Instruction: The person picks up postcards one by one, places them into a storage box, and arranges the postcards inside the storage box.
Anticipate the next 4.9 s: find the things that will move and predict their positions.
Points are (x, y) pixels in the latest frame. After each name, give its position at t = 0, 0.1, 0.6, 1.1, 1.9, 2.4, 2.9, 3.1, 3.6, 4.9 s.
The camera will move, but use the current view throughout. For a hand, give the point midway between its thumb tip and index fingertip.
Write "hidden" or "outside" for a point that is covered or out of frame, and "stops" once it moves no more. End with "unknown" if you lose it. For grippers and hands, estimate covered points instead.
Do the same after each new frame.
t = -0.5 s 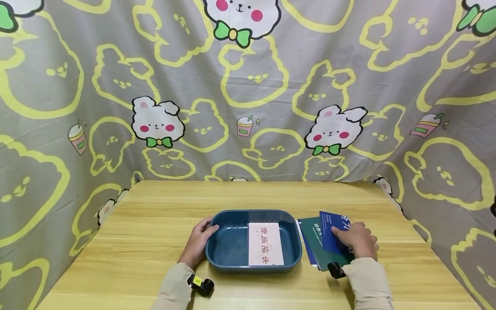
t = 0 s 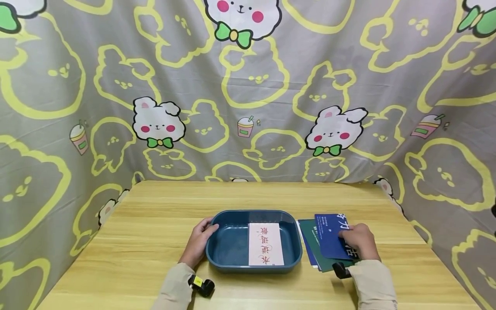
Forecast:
blue postcard with white characters: (335, 236) (334, 236) (334, 233) (329, 225) (319, 217) (312, 215) (306, 217) (303, 216) (297, 218) (279, 220)
right hand: (345, 238) (347, 238) (349, 229) (347, 221) (336, 215) (331, 214) (323, 215) (321, 216) (315, 217) (296, 219)

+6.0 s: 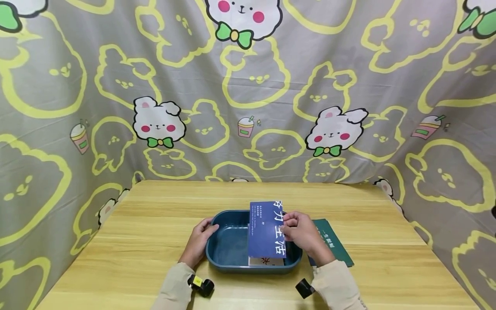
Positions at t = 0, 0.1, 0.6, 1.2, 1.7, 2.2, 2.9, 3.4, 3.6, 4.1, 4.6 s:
blue postcard with white characters: (267, 229) (266, 229) (266, 233) (266, 237) (266, 238) (268, 241) (267, 243) stops
right hand: (283, 226) (282, 226) (280, 228) (279, 228) (278, 233) (277, 236) (280, 237) (279, 237) (276, 244) (271, 253) (269, 254)

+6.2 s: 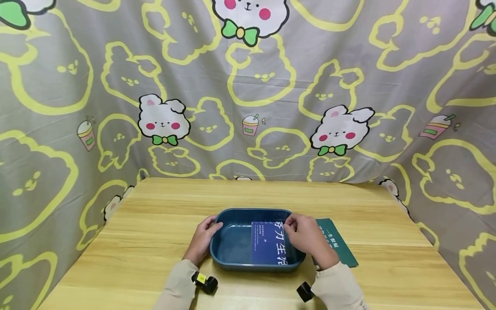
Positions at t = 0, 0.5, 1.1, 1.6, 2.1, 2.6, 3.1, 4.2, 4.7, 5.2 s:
green postcard with centered white text: (330, 243) (330, 243) (330, 242) (332, 241) (332, 240) (333, 232) (332, 226) (326, 218) (322, 217) (323, 213)
right hand: (285, 229) (310, 218) (337, 240) (340, 244) (346, 236) (348, 227) (347, 222) (341, 215) (337, 214) (338, 210)

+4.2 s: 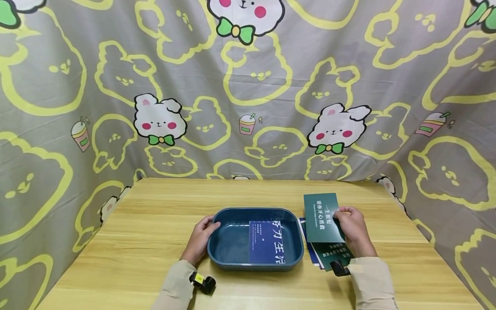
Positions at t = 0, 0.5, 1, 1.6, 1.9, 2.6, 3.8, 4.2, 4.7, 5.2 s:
green postcard with centered white text: (323, 217) (319, 216) (320, 212) (314, 211) (310, 212) (301, 214) (284, 219) (278, 222) (274, 225) (270, 230)
right hand: (338, 213) (334, 212) (335, 209) (331, 209) (326, 210) (317, 211) (299, 216) (293, 218) (287, 222) (283, 226)

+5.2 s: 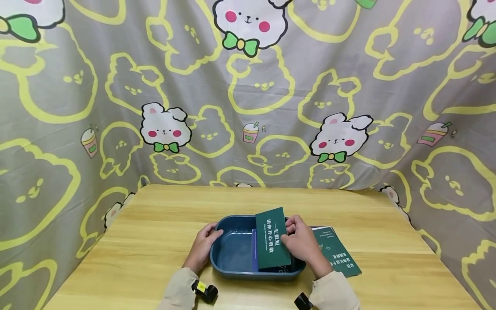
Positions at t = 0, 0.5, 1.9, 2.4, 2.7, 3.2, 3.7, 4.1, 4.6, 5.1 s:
green postcard with centered white text: (273, 238) (271, 242) (269, 250) stops
right hand: (285, 233) (282, 237) (278, 253) (275, 259) (275, 259) (278, 246) (296, 230) (316, 229) (331, 238) (333, 248)

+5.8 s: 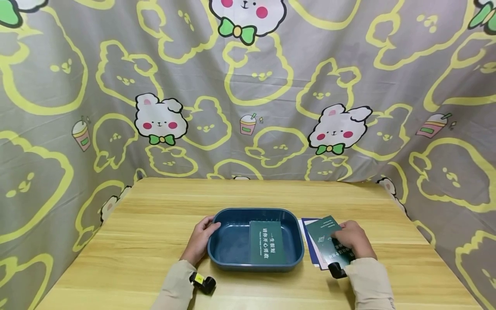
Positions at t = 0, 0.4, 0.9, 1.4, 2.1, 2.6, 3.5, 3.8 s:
green postcard with small drawing and text: (332, 241) (331, 239) (329, 230) (327, 224) (322, 220) (315, 218) (303, 218) (299, 219)
right hand: (337, 237) (343, 230) (344, 224) (344, 220) (339, 216) (331, 215) (319, 214) (315, 214)

